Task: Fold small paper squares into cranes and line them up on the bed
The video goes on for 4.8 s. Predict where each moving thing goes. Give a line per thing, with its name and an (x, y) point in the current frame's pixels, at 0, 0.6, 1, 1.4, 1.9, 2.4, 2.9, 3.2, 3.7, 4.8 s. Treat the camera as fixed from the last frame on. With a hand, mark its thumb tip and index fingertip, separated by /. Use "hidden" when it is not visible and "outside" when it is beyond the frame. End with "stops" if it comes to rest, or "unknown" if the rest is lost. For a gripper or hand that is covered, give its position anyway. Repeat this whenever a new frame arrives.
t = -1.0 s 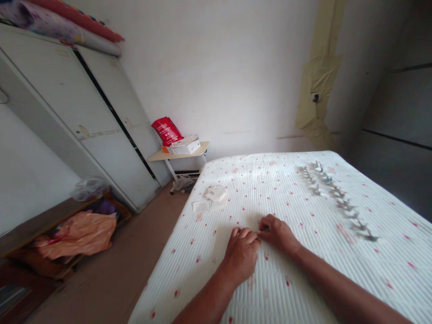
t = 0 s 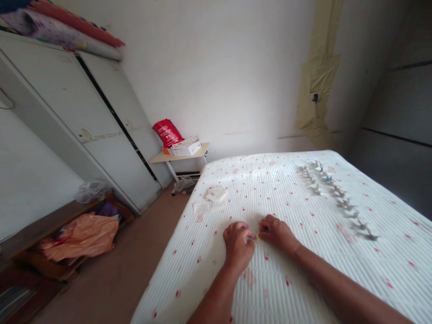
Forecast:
left hand: (249, 241)/(254, 240) (251, 241)/(255, 241) (253, 241)/(256, 241) (253, 239)/(255, 240) (255, 239)/(255, 240) (253, 238)/(255, 240) (254, 238)/(254, 239) (255, 238)/(254, 239) (255, 239)/(256, 234) (258, 242)/(261, 241)

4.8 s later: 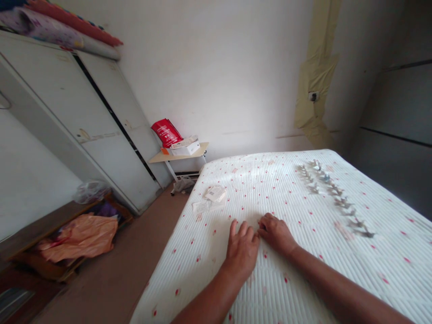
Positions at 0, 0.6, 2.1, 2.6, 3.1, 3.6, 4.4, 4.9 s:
left hand: (257, 241)/(260, 239) (246, 237)/(248, 237) (252, 241)/(248, 234) (254, 238)/(248, 235) (252, 241)/(248, 236) (252, 240)/(249, 236) (259, 241)/(260, 236) (255, 234)/(258, 235)
right hand: (262, 229)/(263, 231) (263, 229)/(263, 231) (263, 229)/(263, 231) (262, 229)/(263, 231) (265, 228)/(265, 232) (271, 231)/(264, 228) (266, 233)/(261, 235) (265, 234)/(261, 233)

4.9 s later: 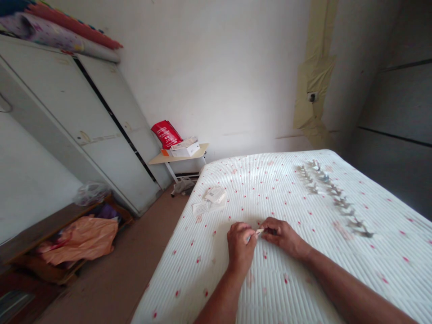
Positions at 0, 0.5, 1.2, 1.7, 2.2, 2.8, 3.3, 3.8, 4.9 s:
left hand: (254, 234)/(257, 236) (252, 230)/(257, 227) (254, 240)/(256, 244) (255, 238)/(256, 240) (254, 234)/(254, 236) stops
right hand: (264, 234)/(261, 234) (263, 227)/(264, 233) (262, 238)/(263, 243) (263, 233)/(265, 242) (266, 232)/(264, 236) (268, 233)/(264, 232) stops

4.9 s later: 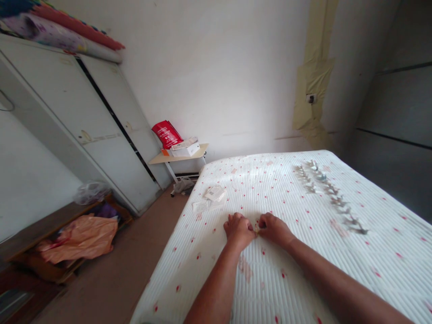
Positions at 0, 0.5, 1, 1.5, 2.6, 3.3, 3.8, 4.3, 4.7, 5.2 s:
small folded paper: (257, 229) (257, 228) (256, 229) (257, 231) (261, 215) stops
left hand: (254, 235)/(252, 232) (257, 230)/(251, 231) (253, 231)/(250, 232) (251, 237)/(255, 231) (259, 218)/(260, 221) (261, 216)/(262, 214) (260, 218)/(258, 219) (262, 222)/(261, 218) (259, 220)/(260, 215) (261, 222)/(261, 214)
right hand: (264, 230)/(262, 229) (262, 230)/(262, 229) (266, 230)/(262, 229) (263, 234)/(258, 235) (265, 219)/(265, 215) (268, 219)/(268, 218) (265, 221)/(267, 217) (268, 217)/(266, 216) (266, 222)/(264, 216) (267, 222)/(264, 215)

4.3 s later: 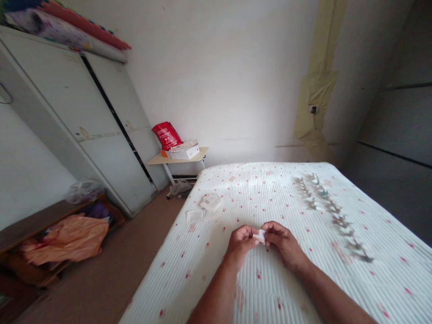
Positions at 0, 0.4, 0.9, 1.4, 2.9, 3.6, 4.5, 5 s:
left hand: (259, 241)/(258, 235) (256, 238)/(257, 231) (259, 241)/(259, 231) (259, 241)/(259, 232) (254, 235)/(258, 231) (255, 235)/(257, 238) (259, 240)/(261, 239) (257, 242)/(261, 246)
right hand: (265, 235)/(264, 233) (263, 241)/(261, 233) (265, 241)/(262, 232) (264, 239)/(262, 234) (260, 242)/(258, 234) (262, 234)/(258, 237) (260, 241)/(263, 241) (260, 238)/(262, 242)

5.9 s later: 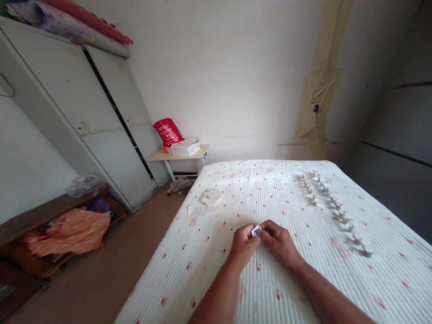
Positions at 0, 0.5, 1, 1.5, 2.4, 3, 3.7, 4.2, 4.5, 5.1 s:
left hand: (259, 239)/(265, 234) (257, 231)/(262, 233) (258, 227)/(258, 233) (257, 227)/(256, 233) (259, 231)/(259, 235) (257, 234)/(256, 232) (254, 238)/(256, 223) (255, 238)/(257, 222) (253, 238)/(255, 216) (254, 237)/(253, 215)
right hand: (260, 230)/(260, 235) (261, 229)/(263, 236) (261, 228)/(263, 235) (259, 228)/(261, 233) (262, 228)/(262, 234) (260, 232)/(260, 233) (259, 233)/(259, 233) (261, 230)/(260, 236) (259, 234)/(258, 224) (260, 233)/(262, 236)

